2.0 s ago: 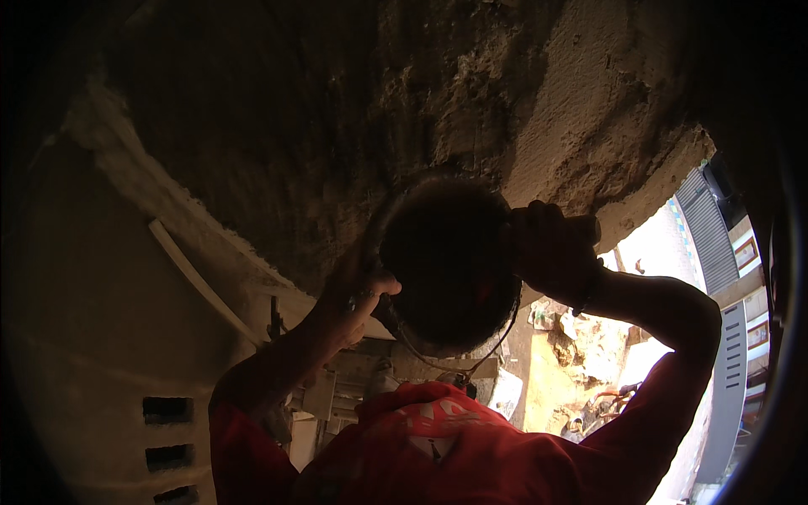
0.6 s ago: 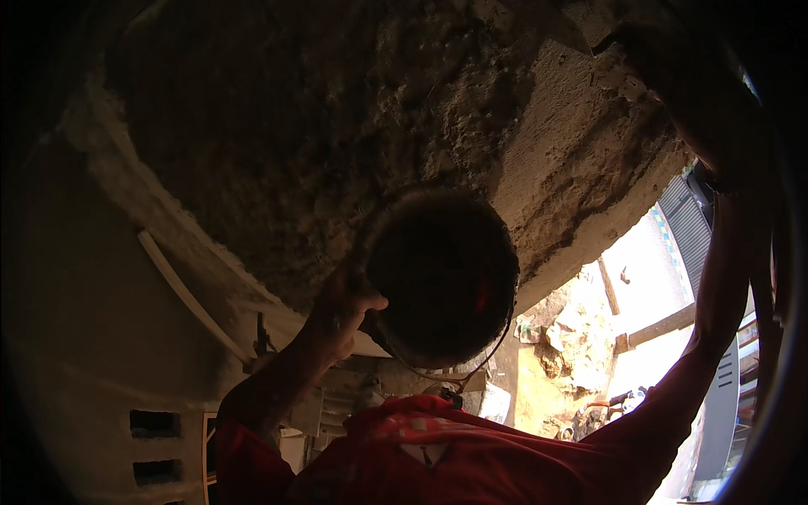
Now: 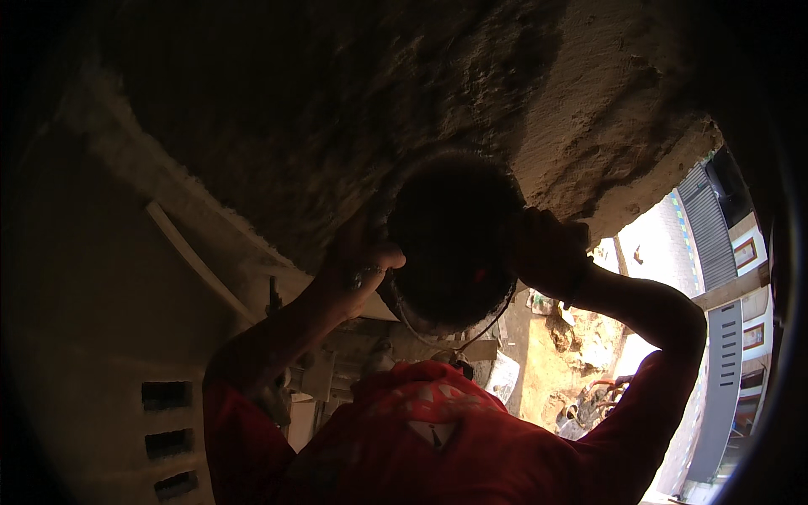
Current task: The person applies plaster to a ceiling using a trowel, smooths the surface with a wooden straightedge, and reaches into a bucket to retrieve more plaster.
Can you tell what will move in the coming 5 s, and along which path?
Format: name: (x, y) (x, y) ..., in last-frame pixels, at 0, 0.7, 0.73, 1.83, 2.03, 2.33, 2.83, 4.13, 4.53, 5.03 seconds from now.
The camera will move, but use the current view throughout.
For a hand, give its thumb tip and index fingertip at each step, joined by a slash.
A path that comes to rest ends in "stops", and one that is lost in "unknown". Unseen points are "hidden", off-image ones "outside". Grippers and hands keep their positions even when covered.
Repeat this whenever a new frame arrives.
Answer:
mortar-coated bucket with wire handle: (451, 240) (437, 208) (430, 210) (429, 227) (422, 222) (391, 203) (365, 223) (406, 259) (380, 257) (370, 280)
wooden-handled trowel: (502, 237) (519, 188) (518, 185) (492, 223) (468, 248) (434, 193) outside (438, 276) (413, 266) (460, 178)
left hand: (406, 261)/(396, 202) (367, 244)/(361, 180) (360, 247)/(354, 185) (371, 242)/(369, 196) (365, 243)/(363, 194) (323, 239)/(311, 178) (296, 264)/(293, 217) (369, 291)/(362, 265) (346, 301)/(336, 264) (349, 317)/(336, 284)
right hand: (513, 244)/(509, 230) (573, 170)/(561, 140) (577, 162)/(564, 132) (504, 236)/(492, 219) (481, 252)/(467, 228) (482, 192)/(462, 159) outside (448, 286)/(443, 277) (444, 269)/(434, 252) (512, 181)/(506, 175)

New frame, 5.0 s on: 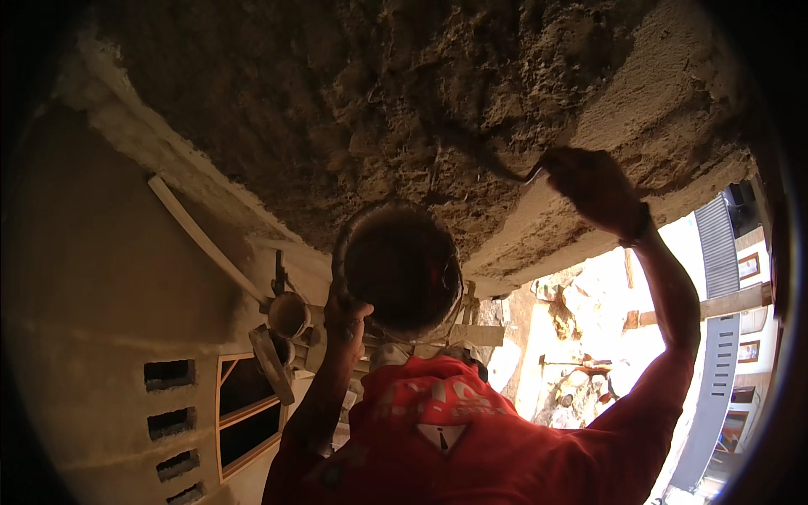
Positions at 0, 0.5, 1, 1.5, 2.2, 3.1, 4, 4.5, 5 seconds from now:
mortar-coated bucket with wire handle: (396, 270) (437, 264) (457, 261) (441, 268) (429, 273) (425, 256) (350, 266) (357, 267) (356, 247)
wooden-handled trowel: (511, 174) (495, 275) (487, 286) (486, 278) (543, 246) (464, 277) (446, 272) (446, 239) (385, 275)
left hand: (373, 309)/(359, 272) (404, 299)/(394, 266) (433, 301)/(424, 265) (409, 307)/(396, 266) (405, 307)/(395, 276) (415, 306)/(391, 263) (338, 313)/(314, 285) (349, 309)/(327, 275) (355, 299)/(325, 277)
right hand: (566, 186)/(559, 178) (521, 279)/(514, 270) (496, 291)/(493, 280) (519, 287)/(510, 274) (587, 258)/(581, 243) (473, 285)/(471, 278) (481, 241)/(468, 228) (482, 234)/(480, 223) (390, 273)/(385, 270)

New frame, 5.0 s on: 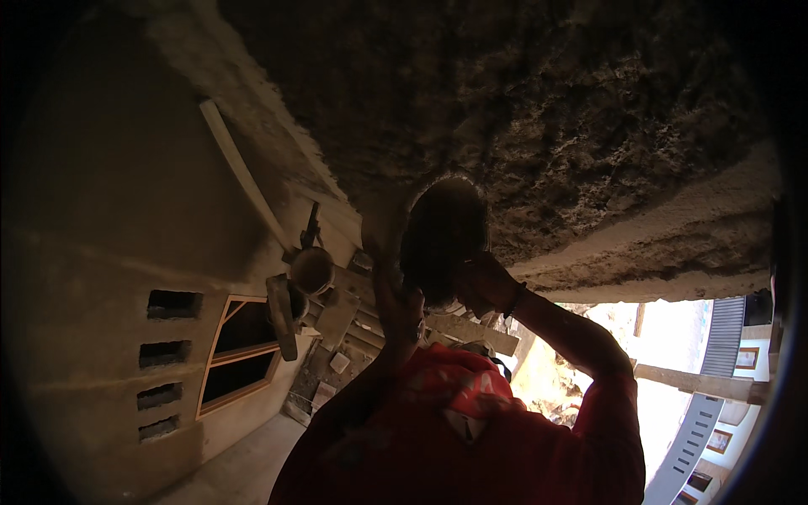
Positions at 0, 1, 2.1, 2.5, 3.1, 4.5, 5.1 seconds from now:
mortar-coated bucket with wire handle: (428, 236) (393, 235) (370, 213) (310, 236) (321, 237) (316, 215) (324, 212)
wooden-handled trowel: (448, 271) (433, 239) (395, 236) (372, 235) (467, 127) (374, 231) (370, 214)
left hand: (414, 290)/(386, 259) (367, 282)/(350, 248) (342, 266)/(321, 234) (302, 287)/(278, 263) (311, 284)/(288, 257) (299, 263)/(284, 238) (315, 257)/(292, 232)
right hand: (454, 271)/(448, 266) (468, 256)/(446, 232) (427, 256)/(418, 229) (449, 254)/(429, 207) (484, 162)/(481, 145) (393, 225)/(380, 214) (385, 220)/(391, 218)

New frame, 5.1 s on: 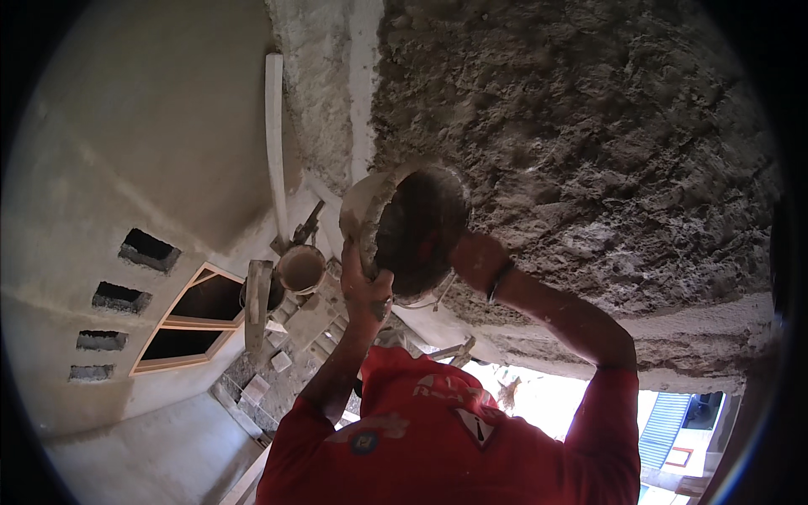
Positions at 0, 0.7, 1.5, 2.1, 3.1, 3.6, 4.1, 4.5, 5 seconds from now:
mortar-coated bucket with wire handle: (407, 231) (415, 217) (433, 205) (418, 212) (351, 244) (388, 219) (394, 205) (405, 214) (402, 199)
wooden-handled trowel: (442, 249) (459, 229) (473, 199) (422, 256) (568, 109) (427, 256) (395, 225) (431, 176) (448, 169)
left hand: (382, 272)/(362, 236) (400, 265)/(371, 225) (413, 259)/(395, 214) (393, 266)/(366, 224) (339, 291)/(314, 260) (373, 274)/(344, 246) (371, 263)/(350, 233) (362, 260)/(351, 220) (373, 252)/(351, 208)
right hand: (457, 260)/(460, 260) (486, 261)/(483, 251) (483, 218)/(479, 202) (439, 267)/(437, 240) (589, 142)/(587, 131) (447, 273)/(441, 274) (400, 245)/(400, 226) (466, 215)/(446, 197) (471, 210)/(465, 198)

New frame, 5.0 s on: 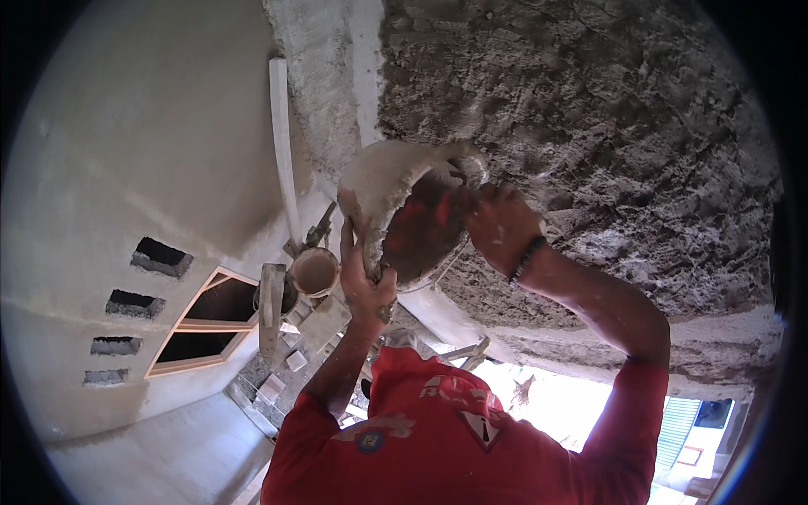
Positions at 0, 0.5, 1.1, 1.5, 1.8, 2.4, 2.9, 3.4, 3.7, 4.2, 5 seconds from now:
mortar-coated bucket with wire handle: (410, 211) (411, 212) (357, 231) (339, 250) (336, 263) (402, 284) (369, 309) (339, 328) (329, 336) (328, 324) (351, 319)
wooden-handled trowel: (457, 177) (427, 248) (431, 235) (495, 209) (589, 130) (450, 299) (455, 326) (413, 318) (374, 294) (331, 269) (328, 275)
left hand: (381, 265)/(358, 221) (375, 267)/(358, 220) (335, 282)/(320, 257) (321, 295)/(304, 270) (327, 298)/(313, 284) (381, 309)/(372, 296) (373, 340)/(358, 331) (359, 366)/(342, 355) (350, 369)/(334, 366) (337, 357)/(332, 358) (364, 342)/(359, 339)
right hand: (481, 220)/(475, 207) (442, 261)/(434, 241) (471, 278)/(467, 237) (539, 216)/(525, 199) (621, 177)/(614, 149) (471, 304)/(470, 301) (475, 330)/(472, 325) (433, 330)/(427, 313) (382, 304)/(378, 290) (326, 270)/(331, 274) (462, 344)/(461, 340)

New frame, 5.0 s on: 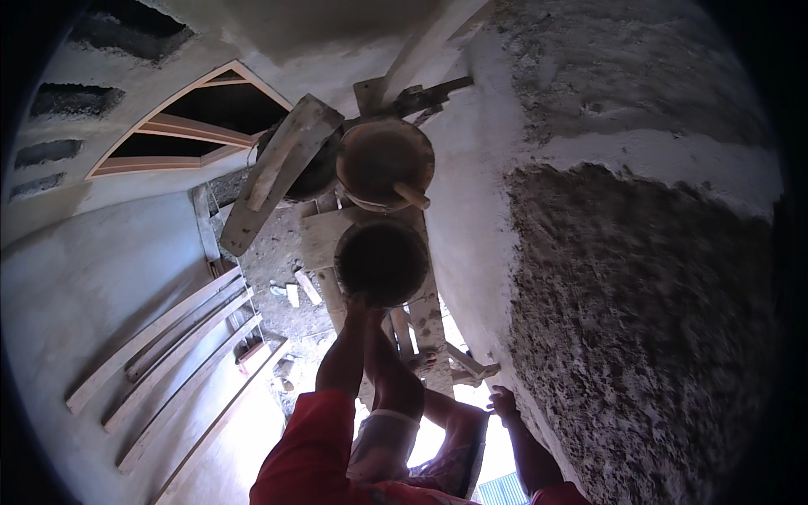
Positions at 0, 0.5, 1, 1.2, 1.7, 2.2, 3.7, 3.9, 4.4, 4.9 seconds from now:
long wooden straightedge: (427, 44) (427, 44) outside outside (663, 90) (606, 394) (583, 321) (585, 316) (554, 325) (522, 293)
left hand: (376, 297)/(371, 286) (343, 309)/(318, 292) (291, 391)/(278, 379) (293, 406)/(282, 394) (297, 384)/(284, 365) (530, 291)/(562, 287) (745, 292)/(726, 260) (753, 301)/(733, 275) (674, 323)/(659, 321) (630, 254)/(599, 235)
right hand: (490, 396)/(491, 387) (509, 144)/(530, 116) outside outside unknown

